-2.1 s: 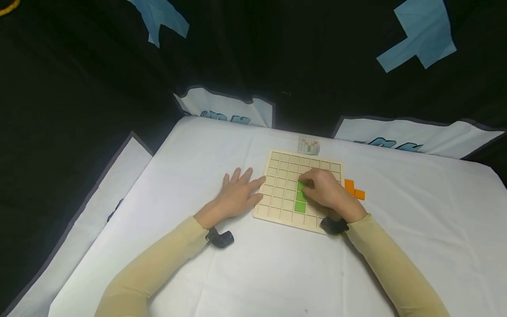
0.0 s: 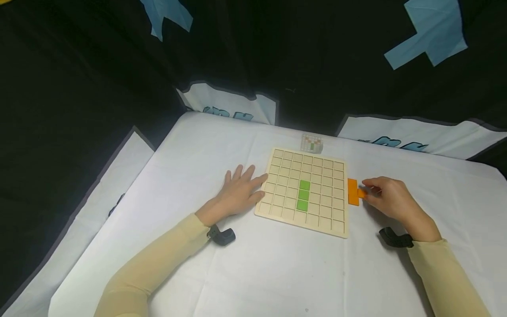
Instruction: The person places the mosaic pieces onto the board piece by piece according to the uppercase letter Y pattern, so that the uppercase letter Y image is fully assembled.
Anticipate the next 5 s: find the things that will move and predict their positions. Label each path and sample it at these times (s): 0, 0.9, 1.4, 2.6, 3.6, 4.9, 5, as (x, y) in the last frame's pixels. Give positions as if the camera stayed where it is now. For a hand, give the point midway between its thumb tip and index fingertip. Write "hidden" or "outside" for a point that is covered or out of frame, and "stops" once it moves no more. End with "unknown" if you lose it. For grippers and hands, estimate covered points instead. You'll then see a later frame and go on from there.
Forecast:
orange square tile: (362, 193) (362, 192) (362, 192) (362, 191) (349, 186) (311, 173) (309, 173)
right hand: (355, 190) (351, 193) (352, 193) (353, 191) (339, 186) (302, 172) (301, 172)

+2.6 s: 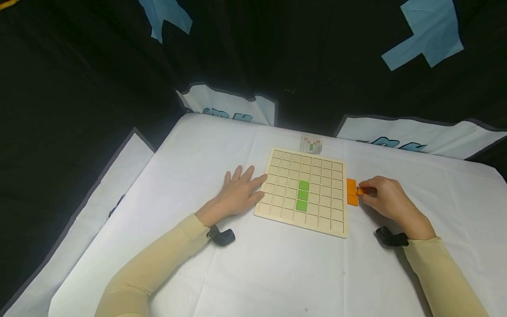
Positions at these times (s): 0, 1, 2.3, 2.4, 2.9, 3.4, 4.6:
orange square tile: (360, 191) (348, 186) (311, 173) (308, 174) (301, 173) (294, 173) (293, 174)
right hand: (352, 192) (338, 186) (301, 172) (300, 172) (292, 173) (285, 173) (285, 173)

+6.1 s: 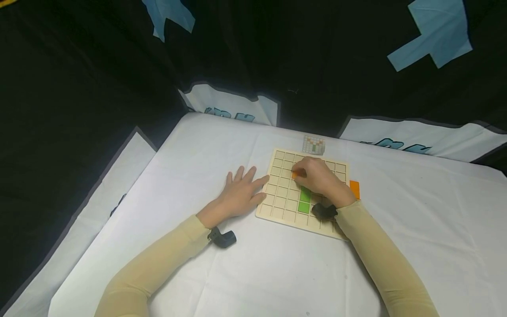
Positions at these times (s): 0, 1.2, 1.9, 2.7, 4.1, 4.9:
right hand: (287, 174) (292, 172) (328, 176) (349, 189) (349, 203) (344, 205)

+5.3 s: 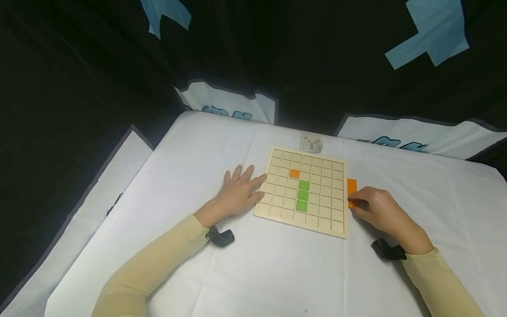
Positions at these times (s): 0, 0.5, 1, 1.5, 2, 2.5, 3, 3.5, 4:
orange square tile: (352, 203) (353, 203) (355, 195) (340, 183) (326, 173) (308, 165) (291, 161) (286, 161) (285, 162)
right hand: (343, 203) (344, 203) (345, 196) (332, 182) (318, 175) (301, 168) (287, 164) (280, 165) (277, 164)

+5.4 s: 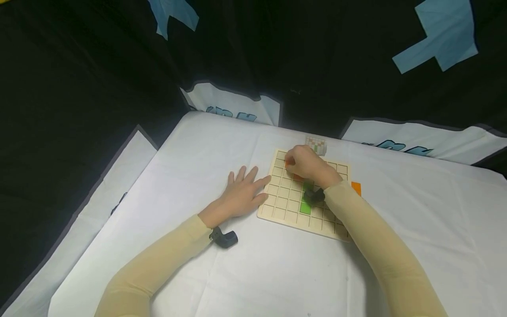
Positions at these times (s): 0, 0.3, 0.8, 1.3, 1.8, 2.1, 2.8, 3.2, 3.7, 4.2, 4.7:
right hand: (282, 168) (288, 165) (318, 165) (339, 177) (352, 185) (349, 188) (347, 190) (347, 190) (346, 192) stops

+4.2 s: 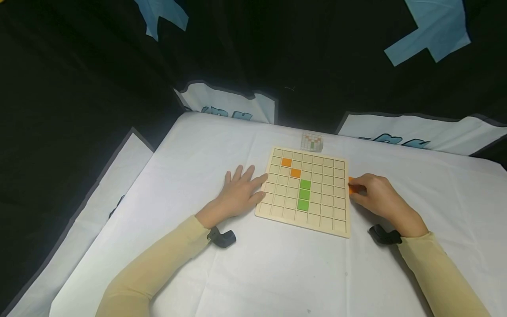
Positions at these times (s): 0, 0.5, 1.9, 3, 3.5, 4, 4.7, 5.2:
orange square tile: (352, 190) (352, 193) (353, 199) (354, 198) (345, 189) (329, 180) (318, 178) (316, 177)
right hand: (342, 189) (343, 190) (345, 199) (347, 197) (336, 189) (322, 180) (312, 176) (308, 176)

